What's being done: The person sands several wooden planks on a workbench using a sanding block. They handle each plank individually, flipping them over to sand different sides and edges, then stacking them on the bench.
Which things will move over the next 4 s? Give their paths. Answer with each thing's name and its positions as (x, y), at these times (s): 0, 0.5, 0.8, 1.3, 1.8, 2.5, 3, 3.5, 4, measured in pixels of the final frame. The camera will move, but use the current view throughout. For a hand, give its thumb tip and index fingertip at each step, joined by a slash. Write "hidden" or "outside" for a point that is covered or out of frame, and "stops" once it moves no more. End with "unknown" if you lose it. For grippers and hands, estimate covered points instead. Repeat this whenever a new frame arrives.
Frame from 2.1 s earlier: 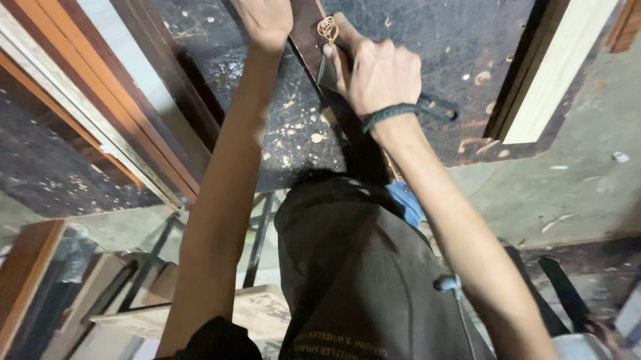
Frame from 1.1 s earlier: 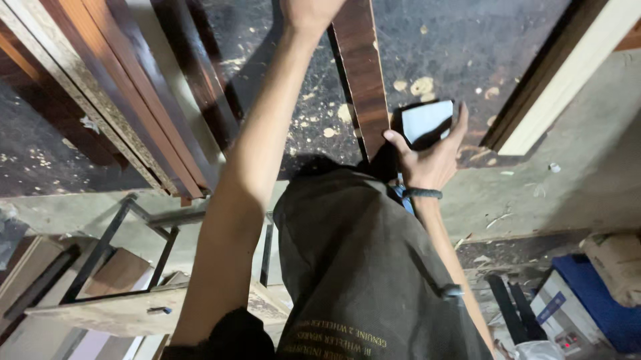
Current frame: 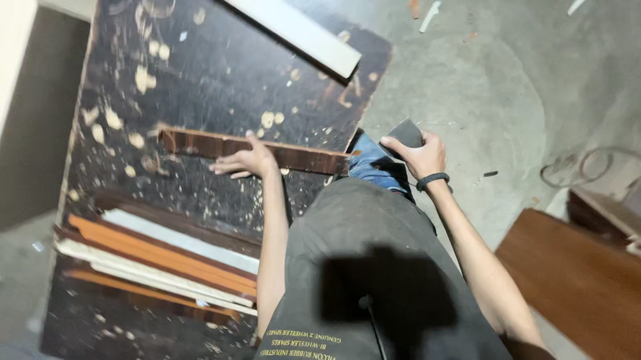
black-handled metal scraper: (405, 141) (481, 184) (490, 175) (425, 184) (449, 143) (475, 155) (465, 154) (455, 153) (432, 159)
dark brown plank with orange edge: (255, 152) (380, 102) (343, 136) (340, 152) (330, 149) (342, 141) stops
left hand: (251, 130)/(217, 160) (352, 111)/(367, 93) (356, 158)/(363, 133) (364, 176)/(362, 139) (361, 177)/(363, 140) (464, 151)/(449, 131) (450, 146)/(444, 148) (440, 142)/(429, 136) (267, 120)/(264, 137)
right hand: (391, 140)/(405, 143) (503, 138)/(488, 141) (527, 148)/(475, 157) (427, 158)/(416, 183) (435, 138)/(449, 133) (459, 173)/(488, 130) (450, 167)/(477, 132) (438, 167)/(459, 131) (423, 169)/(435, 139)

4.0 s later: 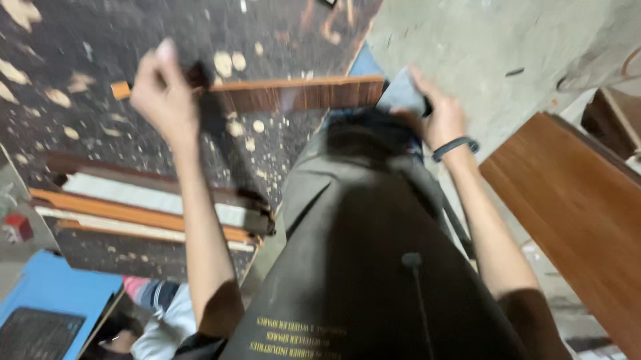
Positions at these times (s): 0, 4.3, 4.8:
black-handled metal scraper: (406, 98) (214, 80) (224, 79)
dark brown plank with orange edge: (258, 96) hidden (189, 138)
right hand: (392, 112)/(413, 67) (219, 98)/(214, 69) (220, 86)/(207, 63)

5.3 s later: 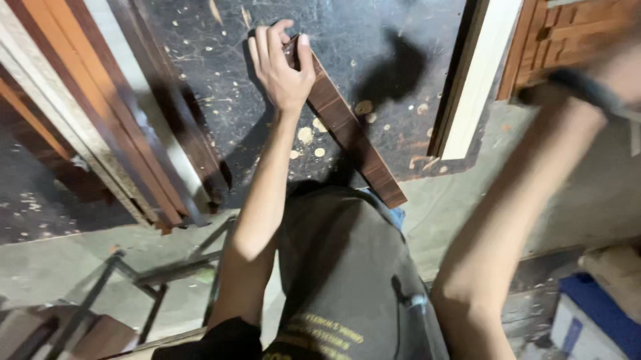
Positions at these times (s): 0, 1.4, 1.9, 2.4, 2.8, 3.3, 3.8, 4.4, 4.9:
black-handled metal scraper: hidden (460, 205) (465, 193) (411, 230) (402, 262) (430, 223) (433, 207) (440, 194) (402, 193)
dark brown plank with orange edge: (343, 122) (544, 71) (552, 80) (542, 39) stops
white plank with brown edge: (137, 100) (137, 100) (137, 100) (137, 100) (137, 100) (174, 24) (269, 3) (374, 75) (372, 78)
left hand: (300, 34)/(287, 24) (449, 27)/(493, 35) (449, 45)/(486, 47) (371, 181)/(381, 174) (221, 74)/(174, 46) (238, 85)/(185, 49) (259, 88)/(223, 41) (342, 83)/(364, 71) (375, 87)/(389, 46)
right hand: (544, 1)/(548, 2) (485, 195)/(462, 199) (472, 182)/(462, 189) (444, 208)/(422, 207) (437, 217)/(416, 219) (445, 207)/(434, 215) (433, 187)/(440, 197) (474, 191)/(438, 181) (419, 178)/(398, 189)

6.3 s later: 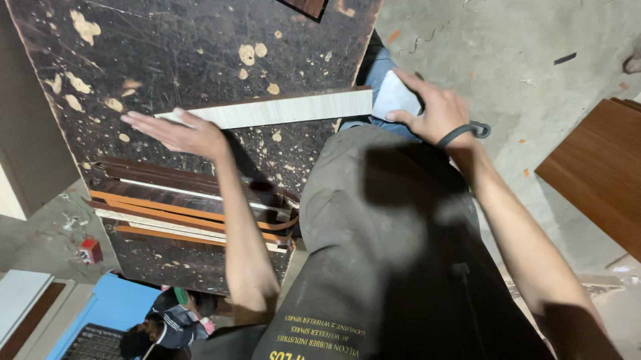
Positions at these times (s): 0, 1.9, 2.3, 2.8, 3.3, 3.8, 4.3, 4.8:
black-handled metal scraper: (400, 101) (312, 140) (213, 129) (216, 104) (354, 77) (341, 60) outside (456, 68)
white plank with brown edge: (268, 110) hidden hidden hidden (214, 145) (222, 124) (227, 81) (100, 19)
right hand: (388, 116)/(398, 65) (298, 147)/(289, 123) (206, 133)/(206, 117) (228, 131)/(204, 82) (340, 101)/(360, 39) (328, 96)/(350, 23) (382, 6)/outside (443, 25)/(451, 44)

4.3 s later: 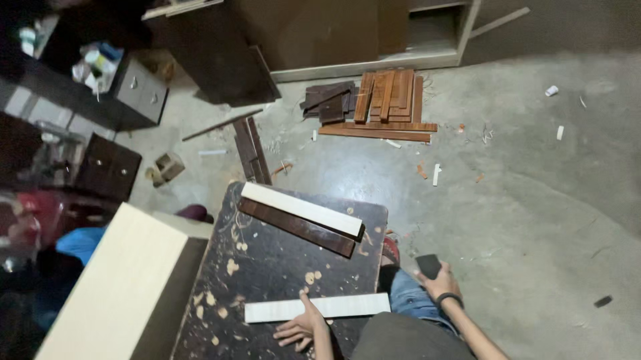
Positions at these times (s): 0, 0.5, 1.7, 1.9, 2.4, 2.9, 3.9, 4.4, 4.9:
black-handled metal scraper: (429, 267) (481, 312) (419, 359) (437, 353) (431, 333) (398, 343) hidden hidden (416, 309)
white plank with brown edge: (317, 308) (288, 261) outside outside (311, 359) (307, 353) outside outside outside
left hand: (300, 288)/(270, 332) (291, 249)/(259, 241) outside/(349, 334) outside/(349, 331) (394, 336)/(384, 326) (293, 335)/(294, 327) outside outside outside
right hand: (415, 271)/(442, 259) (459, 282)/(470, 295) (412, 336)/(409, 359) (422, 311)/(426, 334) (436, 351)/(435, 311) (392, 353)/(393, 321) outside/(259, 353) unknown

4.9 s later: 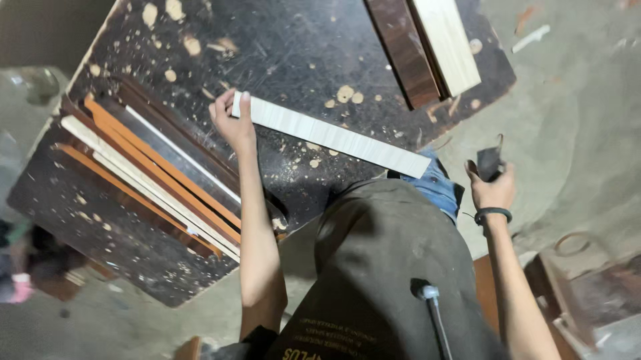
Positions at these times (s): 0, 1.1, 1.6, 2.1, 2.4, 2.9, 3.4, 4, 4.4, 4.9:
black-handled metal scraper: (489, 167) (570, 121) (530, 145) (537, 107) (535, 105) (555, 208) (540, 191) (518, 199) (533, 172) (490, 187)
white plank with brown edge: (330, 136) outside outside outside outside outside outside outside hidden hidden
dark brown plank with dark edge: (185, 138) (185, 138) (185, 138) (185, 138) (185, 138) (185, 138) (283, 79) (310, 74) (354, 111) (344, 125)
left hand: (243, 95)/(233, 94) outside outside outside outside (310, 94)/(264, 105) (357, 113)/(318, 97) (395, 107)/(407, 69) (460, 143)/(457, 112) (451, 134)/(444, 128)
right hand: (465, 160)/(491, 158) (587, 113)/(558, 109) (556, 123)/(552, 125) (525, 99)/(536, 98) (513, 103)/(529, 101) (546, 182)/(548, 188) (530, 174)/(530, 190) (545, 154)/(521, 166) (574, 152)/(516, 151) (507, 163)/(484, 188)

